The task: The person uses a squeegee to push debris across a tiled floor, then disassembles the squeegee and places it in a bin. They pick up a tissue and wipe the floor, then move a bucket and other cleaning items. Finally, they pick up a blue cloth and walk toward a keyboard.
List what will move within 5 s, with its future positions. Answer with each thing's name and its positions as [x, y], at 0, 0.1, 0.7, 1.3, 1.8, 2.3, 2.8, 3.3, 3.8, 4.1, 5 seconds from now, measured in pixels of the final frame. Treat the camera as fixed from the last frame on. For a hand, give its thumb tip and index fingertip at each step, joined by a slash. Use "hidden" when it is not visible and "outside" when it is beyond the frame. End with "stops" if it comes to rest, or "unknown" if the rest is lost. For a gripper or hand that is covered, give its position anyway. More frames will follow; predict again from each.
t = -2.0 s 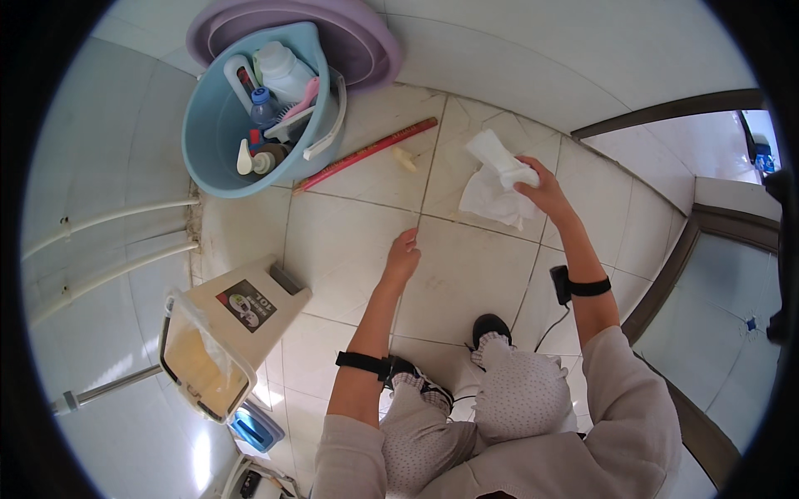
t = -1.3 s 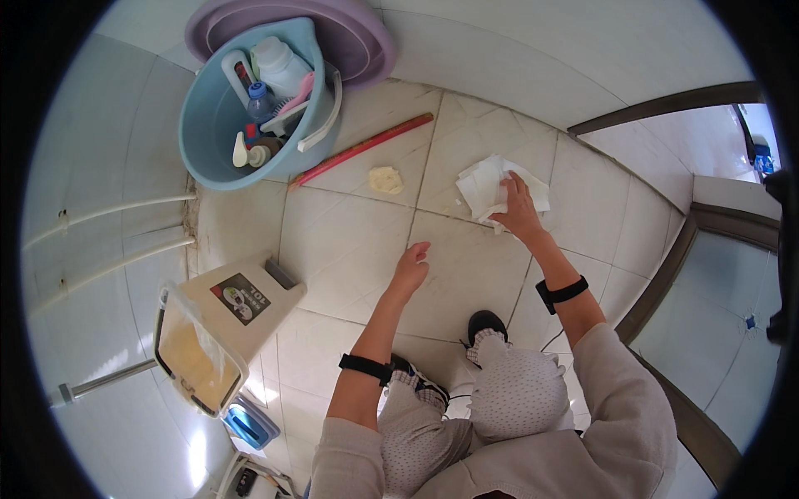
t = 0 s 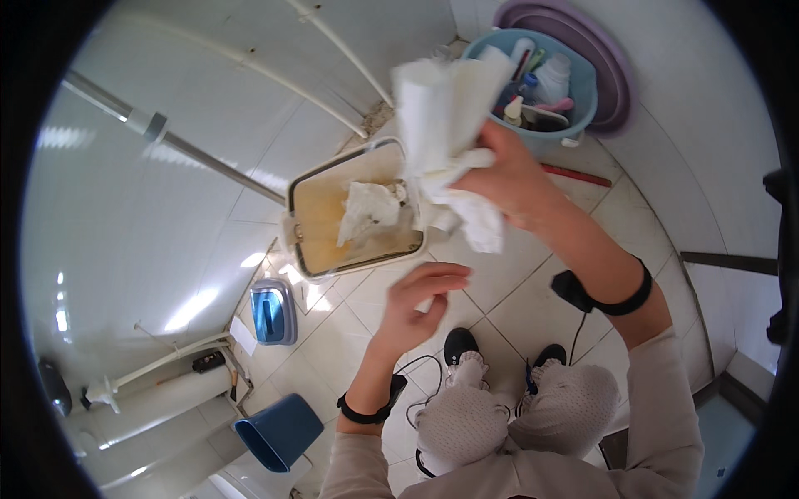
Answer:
crumpled white tissues: [447, 143] [366, 138] [369, 211] [373, 221] stops
pale yellow crumpled wad: [568, 202] [568, 202] [568, 202] [568, 202] [553, 210] [355, 192] [381, 196] stops
left hand: [435, 294]/[459, 274] [394, 262]/[400, 243] [382, 257]/[380, 256] [516, 294]/[530, 269] [507, 285]/[518, 260] [511, 287]/[515, 262] [499, 276]/[502, 256] [503, 236]/[511, 209] [545, 264]/[560, 241] [547, 281]/[561, 254] [547, 277]/[560, 260]
right hand: [446, 186]/[439, 136] [372, 182]/[364, 134] [387, 244]/[377, 228] [572, 205]/[573, 203] [554, 215]/[555, 201] [385, 200]/[381, 159] [593, 220]/[591, 209] [584, 256]/[588, 237] [569, 262]/[571, 242] [595, 283]/[605, 262] [568, 286]/[576, 261]

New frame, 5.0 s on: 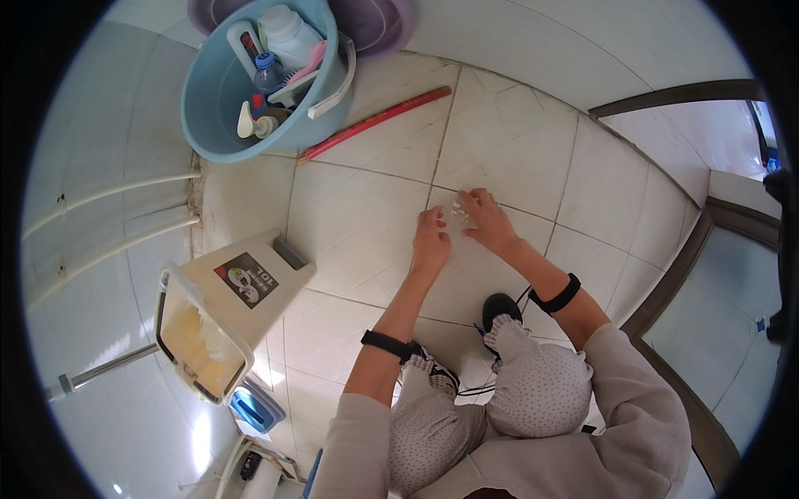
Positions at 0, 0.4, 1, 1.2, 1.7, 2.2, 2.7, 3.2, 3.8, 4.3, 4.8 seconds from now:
small white paper scraps: [457, 208] [454, 218] [389, 236] [199, 372] [166, 354] hidden hidden hidden hidden hidden hidden
long red stick: [376, 119] [376, 119] [376, 119] [376, 119] [376, 119] [376, 119] [376, 119] [376, 119] [381, 149] [234, 228] [200, 293]
left hand: [438, 235]/[440, 208] [414, 262]/[424, 240] [398, 280]/[399, 257] [345, 311]/[346, 286] [325, 320]/[323, 310] [413, 284]/[421, 263] [395, 282]/[399, 261] [378, 267]/[365, 241] [329, 334]/[313, 322] [267, 346]/[243, 338] [281, 356]/[268, 349]
right hand: [468, 228]/[460, 199] [459, 216]/[456, 211] [416, 208]/[420, 207] [268, 291]/[270, 287] [218, 330]/[211, 328] [470, 186]/[469, 184] [353, 250]/[349, 248] [327, 190]/[322, 172] [437, 148]/[430, 138] [292, 218]/[268, 196] [197, 298]/[194, 296]

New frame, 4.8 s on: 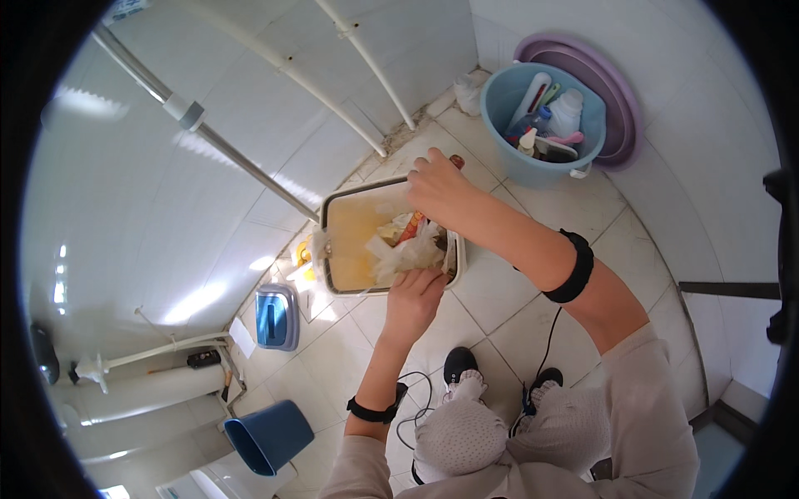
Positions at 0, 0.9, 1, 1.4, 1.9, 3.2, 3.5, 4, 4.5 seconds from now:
long red stick: [428, 202] [701, 253] stops
cream trash bin: [390, 236] [520, 251] [569, 256] [667, 246] [672, 233] stops
purple collapsible basin: [589, 92] [589, 92] [589, 92] [589, 92] [589, 92] [540, 116] [537, 133] [538, 126] [538, 126]
left hand: [440, 292]/[444, 279] [449, 288]/[447, 270] [505, 281]/[503, 264] [631, 229]/[631, 206] [540, 166]/[525, 151] [467, 152]/[482, 157] [477, 160]/[488, 161] [449, 190]/[459, 189] [472, 263]/[452, 240]
right hand: [433, 203]/[430, 200] [579, 297]/[581, 278] [618, 306]/[621, 289] [684, 303]/[684, 294] [637, 137]/[619, 137] [544, 171]/[544, 168] [533, 202]/[525, 205] [530, 225]/[521, 229] [572, 305]/[568, 279]

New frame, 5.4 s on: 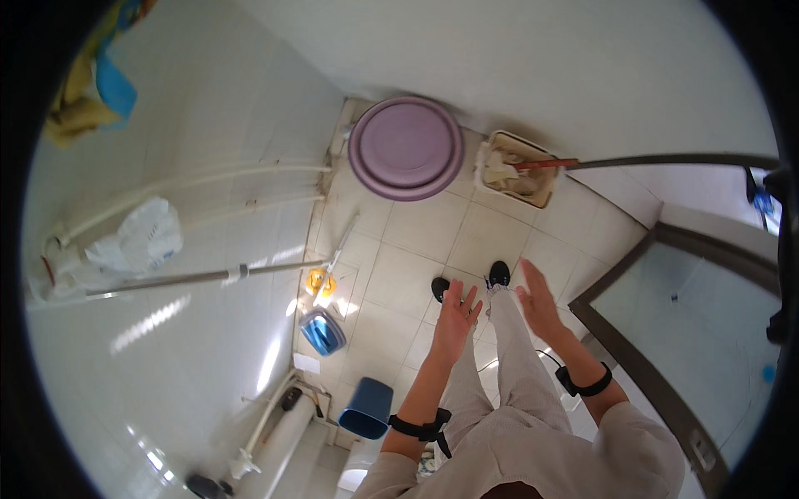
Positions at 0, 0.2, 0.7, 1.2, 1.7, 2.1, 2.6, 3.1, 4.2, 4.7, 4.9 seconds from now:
frosted glass door with blue ornament: [712, 343] [712, 343] [712, 343] [712, 343] [712, 343] [712, 343] [712, 343] [712, 343] [712, 343] [680, 372] [691, 366]
left hand: [446, 291]/[457, 279] [498, 295]/[519, 286] [591, 341]/[598, 294] [591, 314]/[588, 247] [677, 293]/[669, 240] [711, 265]/[719, 212] [750, 169]/[729, 153] [773, 224]/[766, 203] unknown
right hand: [517, 290]/[523, 263] [509, 329]/[513, 296] [619, 289]/[571, 286] [652, 362]/[655, 340] [664, 363]/[662, 344] [726, 300]/[716, 283] [731, 294]/[724, 287] [746, 278]/[748, 274] [763, 339]/[756, 334] [658, 496]/[665, 481] [660, 490]/[668, 477]

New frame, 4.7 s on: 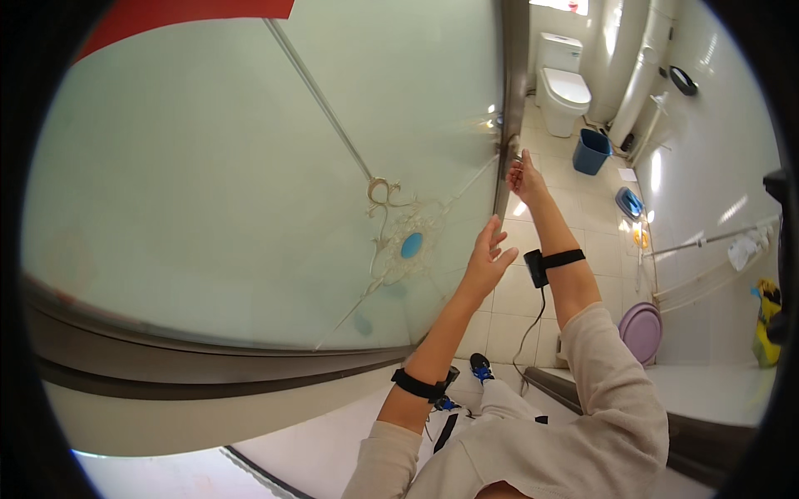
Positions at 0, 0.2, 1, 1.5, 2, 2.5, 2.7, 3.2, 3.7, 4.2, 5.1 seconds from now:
frosted glass door with blue ornament: [411, 245] [409, 251] [498, 274] [507, 310] [519, 302] [495, 345] [495, 345] hidden hidden hidden hidden
left hand: [514, 251]/[494, 217] [511, 254]/[492, 224] [518, 344]/[507, 303] [500, 366]/[484, 322] [424, 391]/[406, 357] [284, 442]/[274, 427] [254, 448]/[249, 438] [201, 447]/[201, 450] [173, 425]/[175, 429] [156, 401]/[160, 409] [168, 398]/[168, 404]
right hand: [523, 152]/[514, 164] [516, 155]/[516, 168] [630, 233]/[625, 249] [653, 302]/[645, 317] [654, 308]/[648, 319] [347, 373]/[347, 377] [268, 389]/[272, 391] [192, 382]/[192, 373] [165, 377]/[167, 370] [154, 350]/[157, 346] [166, 393]/[165, 394]

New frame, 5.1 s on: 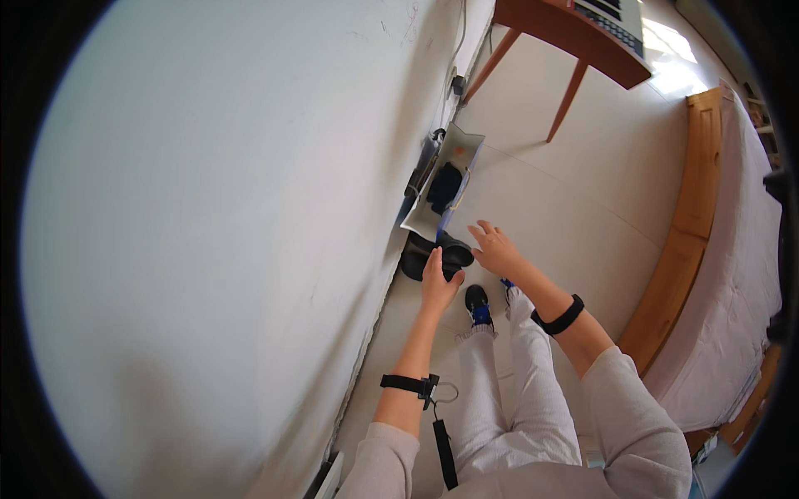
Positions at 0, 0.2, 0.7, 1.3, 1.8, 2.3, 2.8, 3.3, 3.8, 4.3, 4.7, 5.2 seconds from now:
blue paper shopping bag: [443, 182] [443, 182] [459, 189] [471, 200] [511, 208] [519, 213] [484, 191] [468, 200] [445, 183] stops
blue cloth: [444, 186] [444, 186] [444, 186] [444, 186] [467, 188] [493, 191] [577, 232] [594, 214] [565, 236] [603, 287] [641, 255] [742, 198]
left hand: [460, 273]/[438, 246] [449, 237]/[438, 224] [448, 194]/[438, 181] [431, 208]/[434, 195] [471, 217]/[478, 200] [467, 219]/[476, 196] [446, 208]/[454, 188] [433, 198]/[443, 183] [445, 220]/[438, 203] [556, 297]/[561, 270] [633, 243]/[616, 258] [738, 169]/[729, 186]
right hand: [476, 250]/[470, 226] [458, 221]/[440, 200] [484, 225]/[479, 222] [500, 222]/[495, 219] [472, 230]/[474, 222] [483, 220]/[485, 217] [599, 287]/[599, 280] [616, 260]/[620, 257] [580, 274]/[585, 269] [633, 263]/[628, 257] [673, 261]/[645, 241] [751, 206]/[741, 207]

